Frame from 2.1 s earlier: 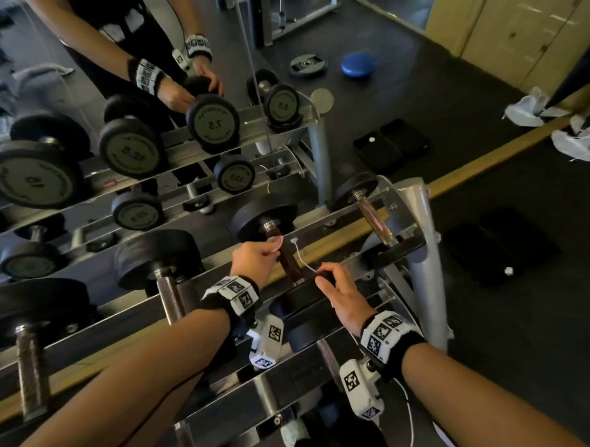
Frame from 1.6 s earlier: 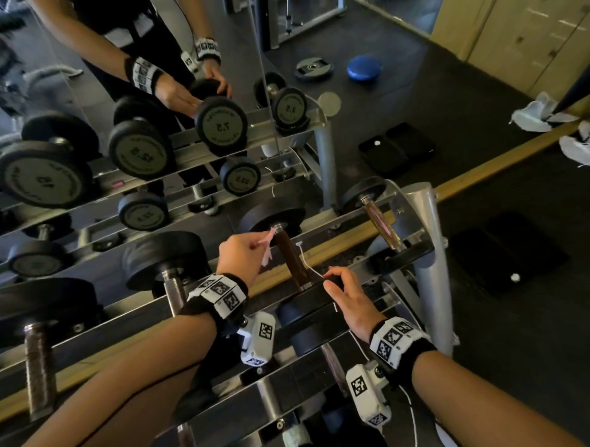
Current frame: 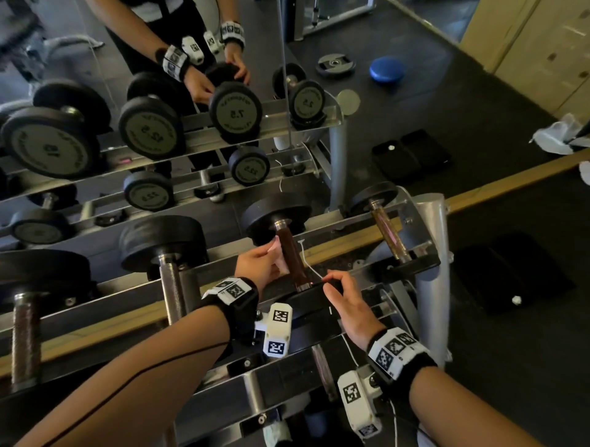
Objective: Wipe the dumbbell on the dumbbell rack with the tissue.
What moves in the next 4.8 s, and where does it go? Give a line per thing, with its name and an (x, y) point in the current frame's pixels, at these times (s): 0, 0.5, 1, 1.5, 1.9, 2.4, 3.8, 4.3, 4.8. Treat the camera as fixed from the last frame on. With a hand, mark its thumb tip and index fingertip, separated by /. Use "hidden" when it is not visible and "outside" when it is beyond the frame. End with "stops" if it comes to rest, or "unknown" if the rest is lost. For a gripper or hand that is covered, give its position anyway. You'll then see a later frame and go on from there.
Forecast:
pink tissue: (278, 255) (279, 270) (283, 270) (281, 265) (281, 263) (279, 261) (314, 245) (300, 236) (306, 241)
left hand: (281, 244)/(284, 244) (276, 265)/(276, 256) (280, 261)/(286, 253) (278, 258)/(283, 246) (279, 256)/(283, 247) (281, 253)/(278, 247) (282, 267)/(271, 248) (291, 296)/(285, 282) (291, 297)/(288, 285)
right hand: (324, 288)/(322, 282) (321, 289)/(321, 283) (322, 289)/(322, 283) (323, 289)/(322, 283) (322, 288)/(322, 283) (323, 289)/(322, 283) (316, 251)/(321, 251) (298, 235)/(292, 230) (304, 237)/(293, 235)

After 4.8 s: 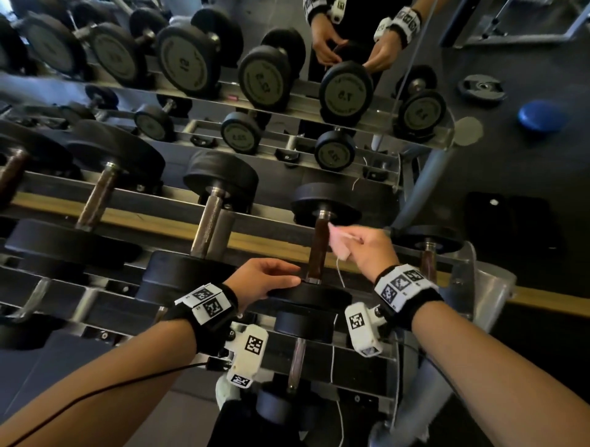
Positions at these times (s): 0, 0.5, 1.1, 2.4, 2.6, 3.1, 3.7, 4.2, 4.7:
pink tissue: (339, 241) (319, 272) (321, 261) (326, 225) (320, 223) (302, 261) (307, 262) (312, 263) (350, 242)
left hand: (296, 282)/(300, 270) (298, 281)/(301, 269) (298, 281)/(302, 271) (297, 283)/(296, 280) (295, 283)/(292, 275) (290, 285)/(281, 276) (288, 284)/(280, 278) (289, 284)/(284, 276) (289, 285)/(287, 270)
right hand: (339, 237)/(331, 230) (323, 274)/(314, 275) (326, 271)/(313, 266) (338, 224)/(318, 218) (330, 222)/(312, 218) (322, 267)/(300, 271) (331, 260)/(295, 266) (346, 268)/(301, 272) (360, 232)/(354, 229)

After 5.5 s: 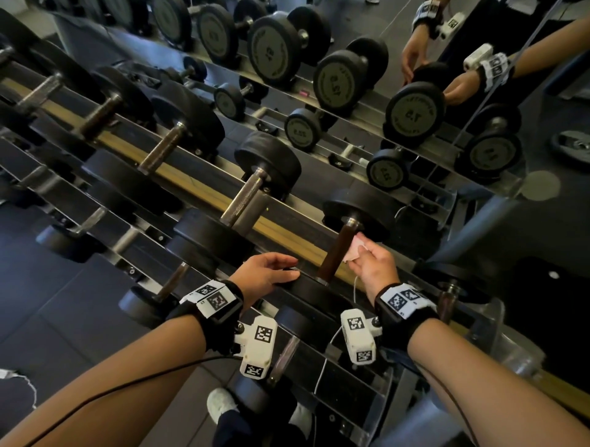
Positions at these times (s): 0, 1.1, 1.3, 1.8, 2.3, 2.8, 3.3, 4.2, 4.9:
pink tissue: (355, 249) (347, 262) (349, 273) (345, 264) (347, 292) (308, 401) (295, 360) (271, 368) (286, 348)
left hand: (296, 279)/(297, 266) (295, 278)/(297, 266) (295, 278)/(297, 266) (295, 277)/(297, 267) (288, 277)/(290, 262) (230, 358)/(236, 346) (247, 368)/(250, 367) (255, 385)/(259, 383) (251, 391)/(259, 387)
right hand: (358, 251)/(354, 236) (353, 263)/(346, 245) (356, 271)/(343, 255) (346, 266)/(337, 252) (341, 284)/(335, 285) (316, 402)/(313, 390) (299, 359)/(288, 354) (273, 388)/(265, 373) (291, 360)/(280, 348)

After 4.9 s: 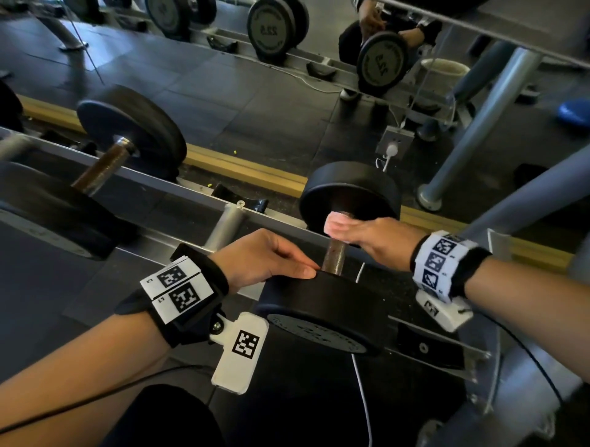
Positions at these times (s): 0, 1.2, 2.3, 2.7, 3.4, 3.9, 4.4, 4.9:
pink tissue: (338, 225) (344, 260) (363, 244) (360, 254) (355, 258) (354, 233) (298, 233) (312, 229)
left hand: (311, 273)/(319, 271) (314, 275)/(318, 274) (312, 272)/(319, 272) (310, 272)/(315, 272) (313, 273)/(318, 271) (325, 242)/(332, 225) (305, 227)/(311, 232) (322, 222)/(329, 227)
right hand: (351, 241)/(326, 230) (350, 268)/(336, 260) (366, 247)/(356, 238) (362, 253)/(354, 245) (360, 262)/(360, 256) (368, 222)/(365, 202) (351, 270)/(341, 256) (356, 272)/(337, 279)

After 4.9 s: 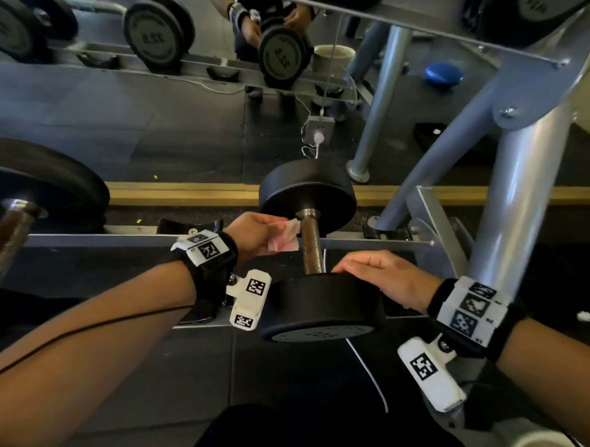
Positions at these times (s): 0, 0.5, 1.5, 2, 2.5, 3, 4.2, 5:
pink tissue: (284, 236) (291, 245) (293, 236) (291, 237) (294, 269) (293, 266) (297, 245) (290, 254)
left hand: (292, 226)/(298, 228) (292, 241)/(307, 236) (290, 230)/(304, 231) (288, 233)/(302, 231) (291, 260)/(307, 260) (292, 262)/(310, 261) (292, 240)/(308, 236) (279, 252)/(296, 248)

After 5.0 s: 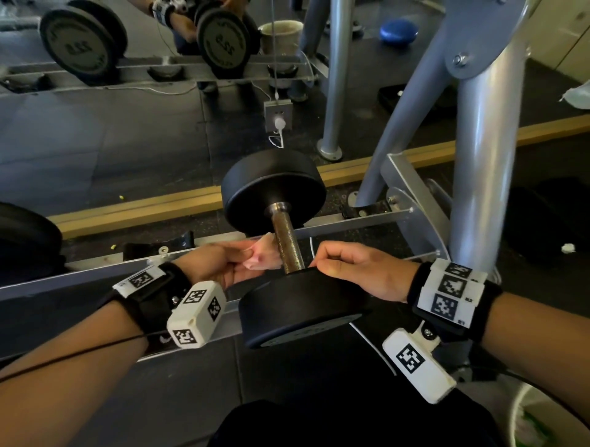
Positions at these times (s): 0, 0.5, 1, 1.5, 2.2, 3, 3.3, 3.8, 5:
pink tissue: (265, 253) (265, 261) (273, 270) (266, 156) hidden hidden hidden hidden outside
left hand: (252, 255)/(270, 246) (255, 262)/(274, 254) (262, 271)/(280, 268) (237, 159)/(249, 142) unknown
right hand: (316, 262)/(314, 274) (316, 261)/(313, 274) (315, 263)/(315, 276) (324, 150)/(300, 172) unknown

